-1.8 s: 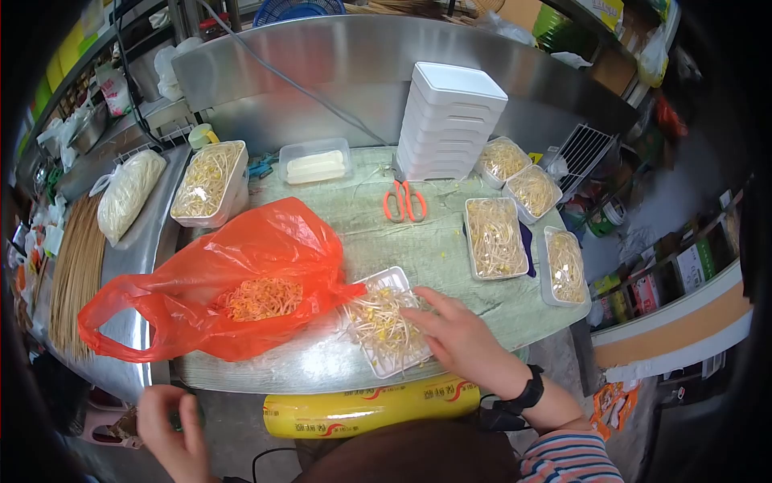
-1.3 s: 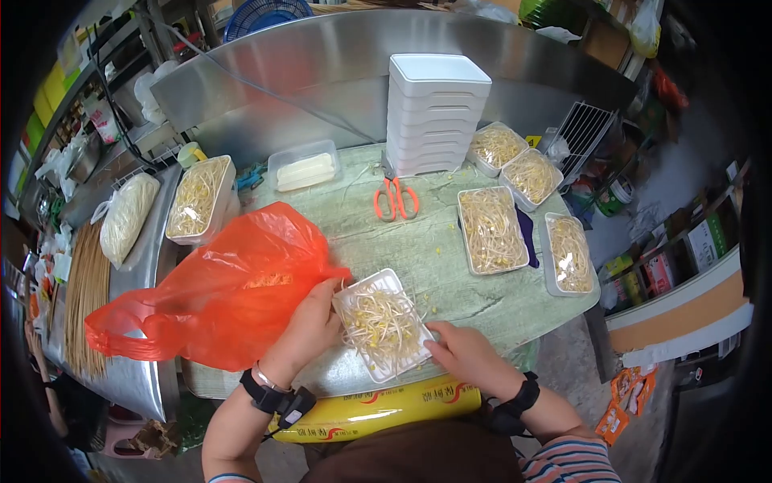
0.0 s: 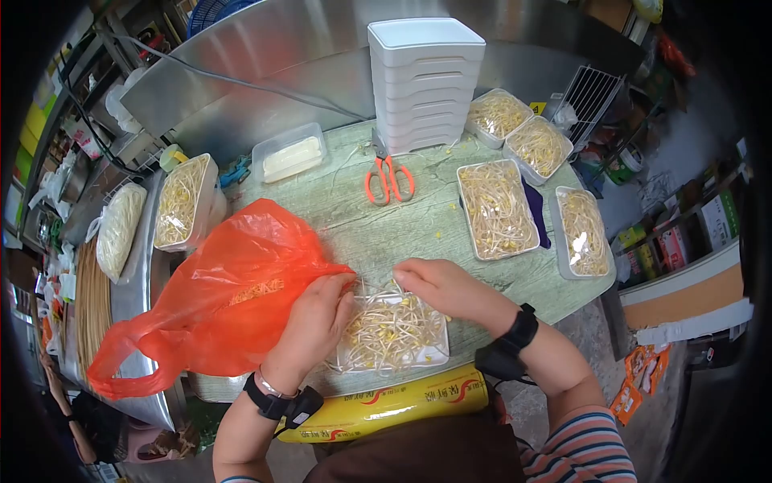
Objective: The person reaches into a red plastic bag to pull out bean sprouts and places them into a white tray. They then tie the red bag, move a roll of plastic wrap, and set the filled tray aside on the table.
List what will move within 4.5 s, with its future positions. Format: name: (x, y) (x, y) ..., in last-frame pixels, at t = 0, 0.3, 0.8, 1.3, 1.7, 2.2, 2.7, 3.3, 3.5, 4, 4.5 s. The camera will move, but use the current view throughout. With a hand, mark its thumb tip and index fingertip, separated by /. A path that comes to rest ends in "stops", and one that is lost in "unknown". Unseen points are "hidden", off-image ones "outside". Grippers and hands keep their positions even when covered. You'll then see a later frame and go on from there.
red plastic bag: (235, 296) (235, 296) (235, 296) (234, 317) (240, 324) (236, 320) (235, 339) (237, 337) (241, 336) (214, 328) (219, 323)
portion of bean sprouts: (386, 328) (380, 333) (378, 345) (358, 357) (358, 357) (358, 357) (358, 357) (358, 357) (358, 357) (358, 357) (378, 341)
left hand: (352, 300)/(349, 279) (335, 304)/(338, 276) (371, 348)/(375, 326) (277, 410)/(275, 401) (258, 423)/(260, 406) (241, 420)/(244, 403) (242, 422)/(243, 406) (239, 422)/(237, 406) (239, 420)/(235, 403) (224, 396)/(217, 386) (212, 387)/(207, 379)
right hand: (399, 279)/(400, 269) (389, 319)/(373, 299) (410, 357)/(384, 345) (268, 354)/(231, 342) (271, 321)/(253, 309) (235, 278)/(231, 267) (257, 309)/(248, 295) (248, 278)/(243, 265) (256, 272)/(251, 266) (315, 342)/(302, 329) (404, 341)/(381, 331)

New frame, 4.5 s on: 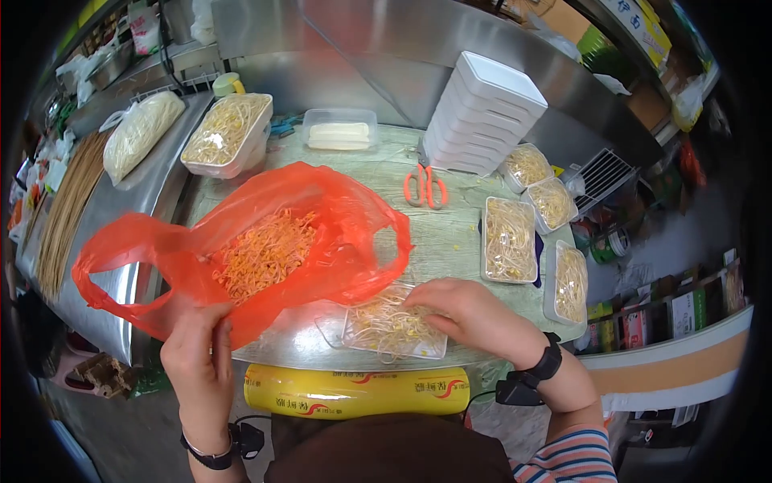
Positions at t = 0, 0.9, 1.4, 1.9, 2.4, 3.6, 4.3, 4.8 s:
red plastic bag: (259, 254) (325, 258) (325, 258) (325, 258) (325, 258) (188, 315) (215, 299) (291, 258)
white foam tray: (396, 324) (396, 324) (396, 324) (396, 324) (410, 329) (233, 242) (325, 240) (466, 284)
portion of bean sprouts: (391, 322) (396, 320) (396, 320) (396, 321) (415, 334) (243, 285) hidden hidden
left hand: (221, 323)/(223, 312) (363, 407)/(376, 362) (414, 281)/(400, 255) (426, 284)/(421, 277) (435, 321)/(441, 306) (101, 360)/(100, 314) (232, 423)/(131, 317) (349, 322)/(395, 265)
right hand: (427, 323)/(410, 309) (479, 333)/(481, 318) (473, 338)/(475, 335) (469, 337)/(472, 334) (461, 333)/(458, 320) (258, 225)/(257, 215) (408, 219)/(397, 190) (508, 303)/(507, 289)

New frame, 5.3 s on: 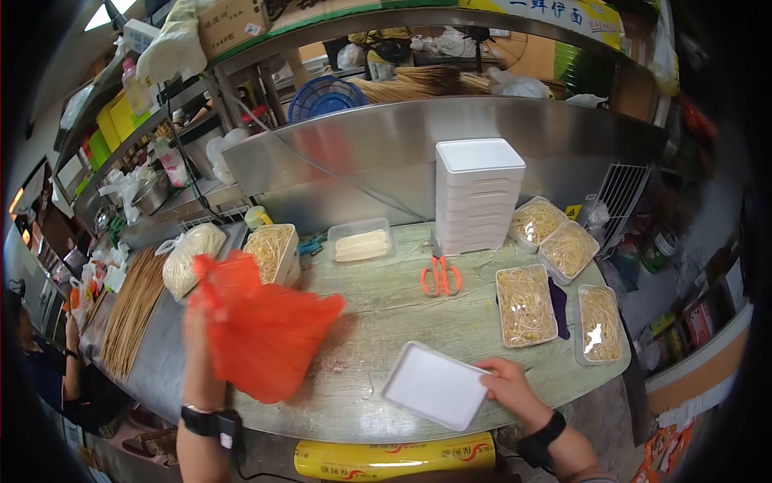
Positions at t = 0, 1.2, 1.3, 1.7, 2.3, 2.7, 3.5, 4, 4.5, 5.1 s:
red plastic bag: (265, 328) (280, 350) (280, 350) (277, 354) (253, 362) (286, 355) (292, 360) stops
white foam tray: (437, 385) (399, 392) stops
left hand: (201, 297)/(213, 285) (304, 428)/(305, 421) (293, 424)/(288, 414) (297, 393)/(280, 361) (218, 424)/(203, 419) (267, 441)/(230, 423) (298, 430)/(282, 414) (300, 431)/(291, 418) (298, 431)/(294, 420) (298, 432)/(298, 422)
right hand: (484, 378)/(475, 368) (383, 229)/(386, 228) (359, 229)/(360, 226) (312, 312)/(313, 303) (256, 336)/(249, 326) (457, 247)/(460, 244) (514, 247)/(514, 244) (508, 262)/(506, 257) (502, 256)/(492, 252) (503, 264)/(494, 248)

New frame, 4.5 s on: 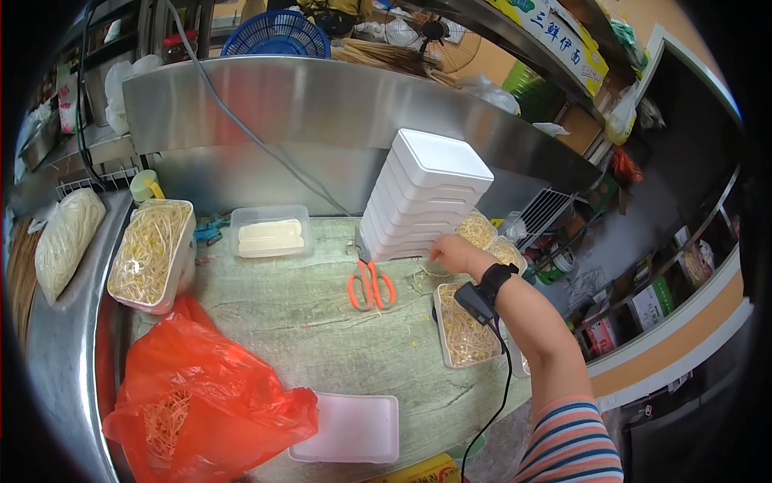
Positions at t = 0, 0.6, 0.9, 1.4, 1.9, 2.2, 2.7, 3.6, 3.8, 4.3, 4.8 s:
red plastic bag: (205, 398) (206, 401) (206, 401) (208, 398) (199, 402) (183, 425) (163, 428) (190, 397) stops
small pinch of bean sprouts: (423, 274) (423, 274) (417, 281) (403, 281) (391, 326) (362, 420) (141, 460) hidden hidden hidden hidden
right hand: (438, 266)/(425, 261) (440, 276)/(430, 257) (433, 288)/(422, 268) (411, 285)/(401, 278) (414, 274)/(415, 272) (365, 441)/(358, 432) (157, 473)/(138, 468) (422, 342)/(415, 328) (418, 340)/(413, 333) (401, 330)/(398, 330) (397, 342)/(397, 340)

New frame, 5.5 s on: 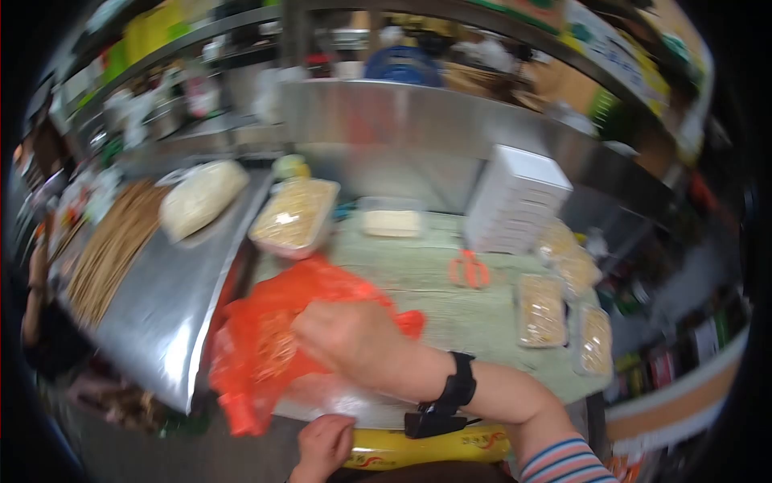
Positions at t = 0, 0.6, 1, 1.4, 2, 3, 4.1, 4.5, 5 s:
red plastic bag: (289, 328) (289, 328) (289, 328) (289, 328) (289, 328) (301, 323) (275, 322) (287, 318) (278, 314)
white foam tray: (421, 376) (420, 375) (434, 299) (400, 271) stops
left hand: (347, 428)/(353, 424) (353, 424)/(356, 419) (355, 425)/(360, 421) (385, 390)/(377, 383) (411, 398)/(411, 391) (328, 340)/(317, 294) (301, 370)/(291, 337) (290, 366)/(287, 331) (342, 464)/(336, 459)
right hand: (315, 337)/(314, 326) (462, 371)/(460, 355) (477, 312)/(469, 300) (456, 327)/(451, 326) (461, 344)/(455, 341) (368, 375)/(355, 328) (478, 355)/(474, 351) (483, 382)/(481, 376) (466, 466)/(458, 431)

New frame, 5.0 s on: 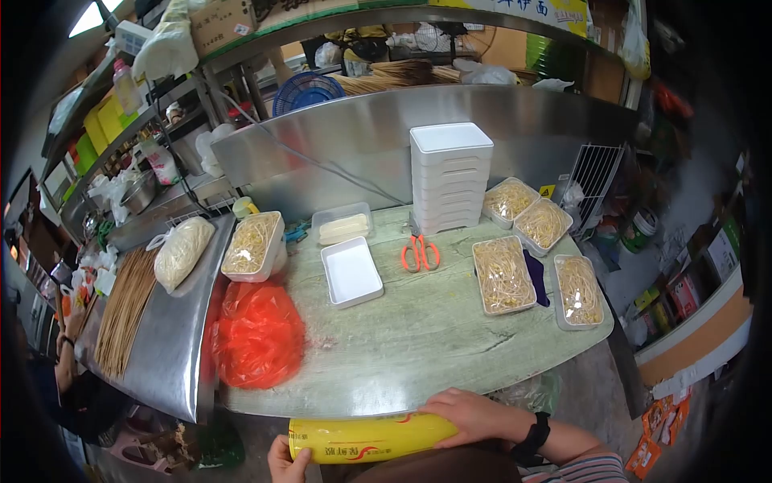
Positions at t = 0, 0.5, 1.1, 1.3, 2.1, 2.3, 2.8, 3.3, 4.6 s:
white foam tray: (351, 272) (351, 272) (351, 272) (351, 272) (343, 280) (354, 293) (362, 272) (361, 272) (324, 269)
yellow roll of plastic wrap: (380, 437) (471, 359) (374, 158) (374, 160) (368, 161) stops
left hand: (309, 448)/(306, 444) (309, 395)/(282, 357) (323, 342)/(320, 333) (323, 341)/(321, 332) (321, 342)/(320, 333) (322, 342)/(321, 336) (326, 315)/(320, 301) (315, 278)/(312, 281) (337, 318)/(330, 292)
right hand: (436, 446)/(421, 410) (461, 449)/(449, 389) (363, 207)/(389, 171) (361, 200)/(388, 172) (366, 294)/(369, 275) (380, 308)/(383, 284) (384, 288)/(381, 277) (385, 288)/(384, 286) (436, 292)/(446, 277)

